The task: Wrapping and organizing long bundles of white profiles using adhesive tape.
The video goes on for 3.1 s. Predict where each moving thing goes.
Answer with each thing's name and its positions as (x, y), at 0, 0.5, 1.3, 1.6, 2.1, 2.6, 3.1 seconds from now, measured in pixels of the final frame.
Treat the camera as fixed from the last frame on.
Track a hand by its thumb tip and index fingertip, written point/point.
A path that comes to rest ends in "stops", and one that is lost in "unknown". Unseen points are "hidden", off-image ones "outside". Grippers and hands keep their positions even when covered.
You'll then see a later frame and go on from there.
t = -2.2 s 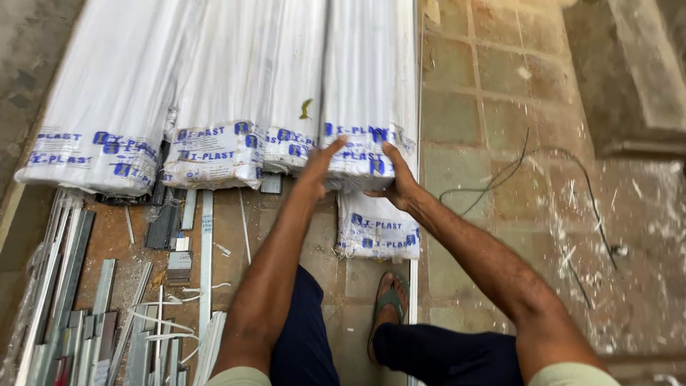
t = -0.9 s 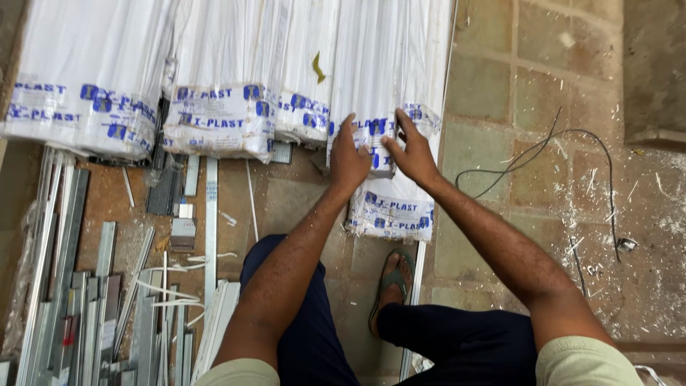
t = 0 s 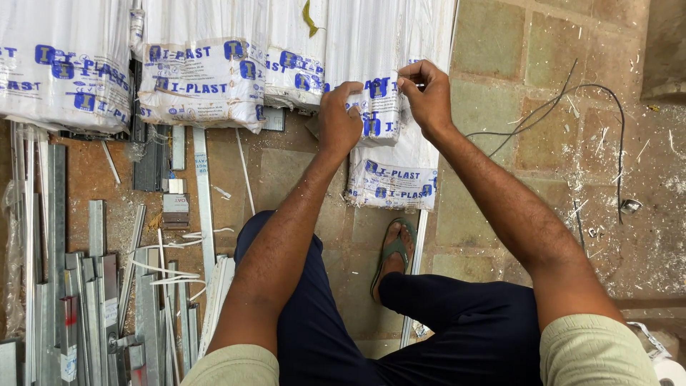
long white wrapped bundle of profiles: (364, 66) (359, 76) (351, 85) (356, 95) (361, 100) (363, 100) (367, 92)
piece of blue-printed adhesive tape: (394, 85) (389, 91) (365, 228) (372, 178) (381, 100) (374, 98) hidden
left hand: (356, 109)/(360, 87) (358, 112)/(358, 82) (356, 106)/(376, 72) (369, 91)/(366, 90) (367, 90)/(367, 91) (367, 92)/(369, 91) (359, 103)/(373, 86)
right hand: (400, 81)/(399, 77) (396, 92)/(398, 92) (363, 231)/(343, 226) (372, 158)/(367, 155) (385, 125)/(398, 95) (373, 102)/(376, 94) (344, 229)/(334, 228)

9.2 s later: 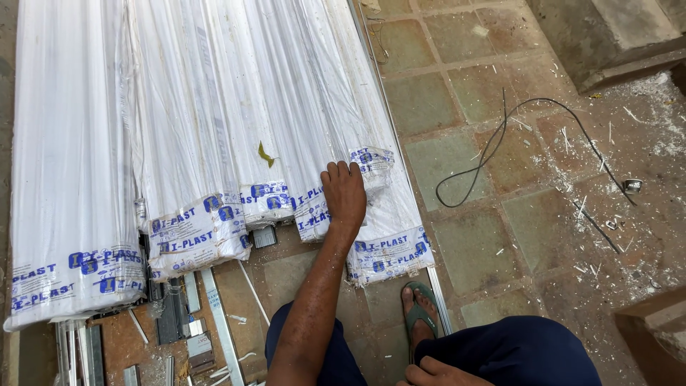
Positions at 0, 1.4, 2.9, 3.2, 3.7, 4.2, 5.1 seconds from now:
left hand: (353, 177)/(354, 175) (353, 185)/(360, 180) (348, 183)/(350, 170) (350, 181)/(343, 164) (349, 180)/(343, 174) (349, 179)/(342, 168) (350, 186)/(325, 168)
right hand: outside/(405, 382) outside outside/(404, 385) outside outside/(400, 385) outside outside

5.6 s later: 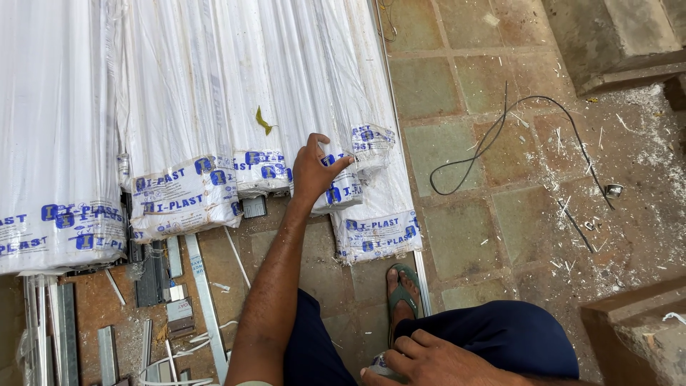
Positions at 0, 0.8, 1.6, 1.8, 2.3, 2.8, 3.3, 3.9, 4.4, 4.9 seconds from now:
left hand: (352, 162)/(327, 143) (347, 155)/(327, 148) (344, 153)/(324, 145) (344, 153)/(323, 144) (336, 153)/(321, 142) stops

